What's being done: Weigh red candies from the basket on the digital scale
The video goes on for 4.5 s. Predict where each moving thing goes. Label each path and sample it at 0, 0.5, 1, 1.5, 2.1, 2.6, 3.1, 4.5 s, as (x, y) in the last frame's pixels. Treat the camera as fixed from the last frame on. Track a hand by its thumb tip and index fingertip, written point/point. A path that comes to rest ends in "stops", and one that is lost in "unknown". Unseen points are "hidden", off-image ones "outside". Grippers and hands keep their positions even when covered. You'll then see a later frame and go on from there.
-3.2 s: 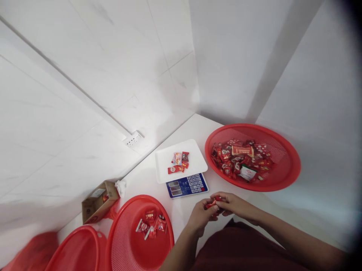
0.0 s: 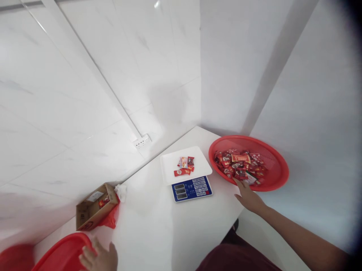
red plastic basket: (65, 256) (101, 247) (139, 215) (142, 204) stops
pink and dark red candy pair: (186, 162) (186, 162) (186, 162) (190, 161) (189, 161) (145, 192) (149, 200) (149, 200)
bunch of red candies: (183, 171) (183, 171) (183, 171) (183, 171) (183, 171) (183, 171) (186, 167) (147, 212)
left hand: (108, 242)/(94, 241) (136, 236)/(132, 229) (169, 215)/(162, 204) (196, 162)/(188, 155) (187, 160)/(191, 157) (148, 188)/(146, 184) (193, 168)/(184, 161) (147, 198)/(143, 195)

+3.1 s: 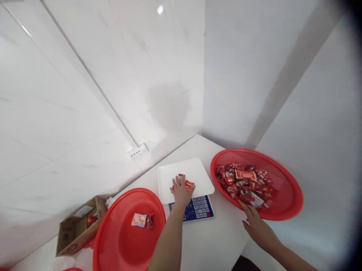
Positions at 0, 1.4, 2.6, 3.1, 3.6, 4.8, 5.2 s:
bunch of red candies: (186, 182) (139, 234) (140, 239) stops
small orange-red candy: hidden hidden hidden hidden hidden (192, 194) (175, 186)
left hand: (193, 186)/(184, 176) (140, 222)/(136, 217) (205, 223)/(202, 212) (205, 227)/(203, 215) (206, 229)/(203, 217) (196, 190)/(193, 190) (209, 206)/(206, 202)
right hand: (246, 218)/(239, 200) (243, 218)/(239, 200) (245, 195)/(238, 190) (253, 187)/(248, 185) (233, 194)/(230, 184) (208, 191)/(206, 188) (201, 193)/(199, 194)

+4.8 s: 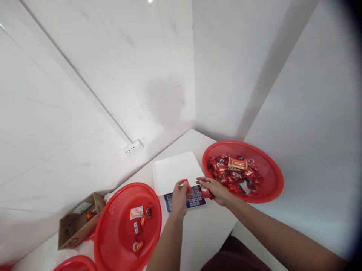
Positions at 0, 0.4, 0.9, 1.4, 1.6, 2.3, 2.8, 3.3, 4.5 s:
small orange-red candy: (184, 184) (169, 177) stops
small red candy: hidden hidden hidden (197, 185) (200, 196) (179, 164) stops
dark red wrapped candy: (205, 192) (201, 194) (195, 198) (191, 199) (185, 202) (191, 201) (185, 175) stops
dark red and white candy: hidden (194, 191) (186, 193) (179, 193) (175, 197) (176, 208) (186, 215) (181, 185) (174, 182)
left hand: (187, 181)/(185, 180) (198, 193)/(197, 191) (187, 198)/(186, 197) (181, 197)/(179, 198) (177, 200)/(175, 200) (177, 212)/(175, 213) (186, 220)/(185, 217) (179, 192)/(176, 191) (198, 204)/(196, 205)
right hand: (198, 180)/(197, 179) (191, 183)/(190, 183) (190, 189)/(186, 183) (192, 190)/(192, 182) (193, 189)/(194, 182) (187, 205)/(189, 207) (186, 212)/(186, 214) (197, 197)/(196, 197) (231, 182)/(230, 181)

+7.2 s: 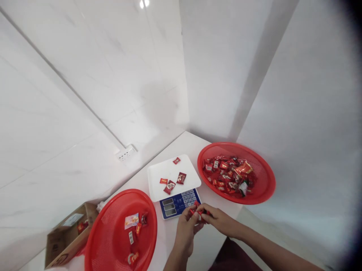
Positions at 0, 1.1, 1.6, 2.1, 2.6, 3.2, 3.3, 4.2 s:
small red candy: (176, 160) (176, 160) (176, 161) (174, 169) (172, 178) stops
dark red wrapped candy: (199, 211) (176, 189) stops
bright red candy with white logo: (193, 212) (177, 232) (170, 235) (172, 236) (189, 237) (203, 243) (203, 240) (197, 226)
left hand: (197, 211)/(197, 206) (171, 231)/(170, 231) (165, 231)/(164, 232) (168, 230)/(167, 232) (187, 239)/(186, 239) (196, 235)/(196, 242) (196, 232)/(196, 241) (191, 219)/(194, 231)
right hand: (201, 216)/(198, 216) (181, 194)/(180, 185) (180, 169)/(178, 163) (172, 181)/(168, 177) (189, 238)/(190, 240) (201, 245)/(206, 248) (203, 242)/(208, 245) (199, 224)/(203, 231)

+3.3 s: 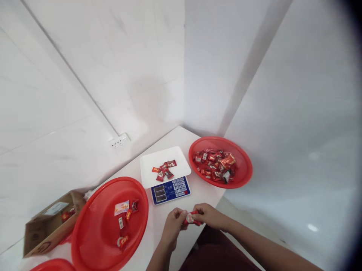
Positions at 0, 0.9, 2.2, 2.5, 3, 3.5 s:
red plastic basket: (110, 226) (110, 226) (110, 226) (110, 226) (110, 231) (131, 256)
bright red candy with white logo: (191, 218) (186, 207) (172, 168) stops
left hand: (187, 209)/(186, 217) (183, 198)/(184, 209) (173, 223)/(173, 227) (166, 228)/(167, 231) (141, 234)/(139, 227) outside/(87, 270)
right hand: (192, 217)/(196, 219) (189, 202)/(193, 208) (217, 240)/(217, 246) (198, 221)/(196, 222) (204, 223)/(195, 205) (207, 225)/(194, 206)

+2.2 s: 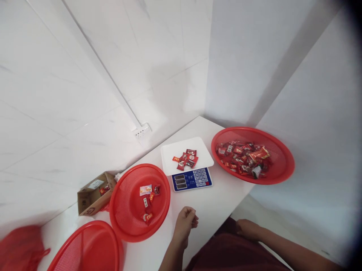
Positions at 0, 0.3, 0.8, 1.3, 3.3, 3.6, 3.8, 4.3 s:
red plastic basket: (140, 202) (140, 202) (138, 207) (156, 230) (74, 250) stops
red plastic basket: (87, 250) (87, 250) (87, 250) (87, 250) hidden (126, 219) (130, 215) (139, 205)
left hand: (195, 209)/(194, 213) (188, 212)/(188, 215) (165, 214)/(162, 208) (120, 238)/(122, 233) unknown
right hand: (240, 232)/(241, 237) (220, 211)/(217, 212) (226, 214)/(216, 196) (230, 216)/(215, 197) (232, 213)/(216, 199) (232, 213)/(215, 199) (232, 213)/(215, 198) (227, 209)/(214, 196)

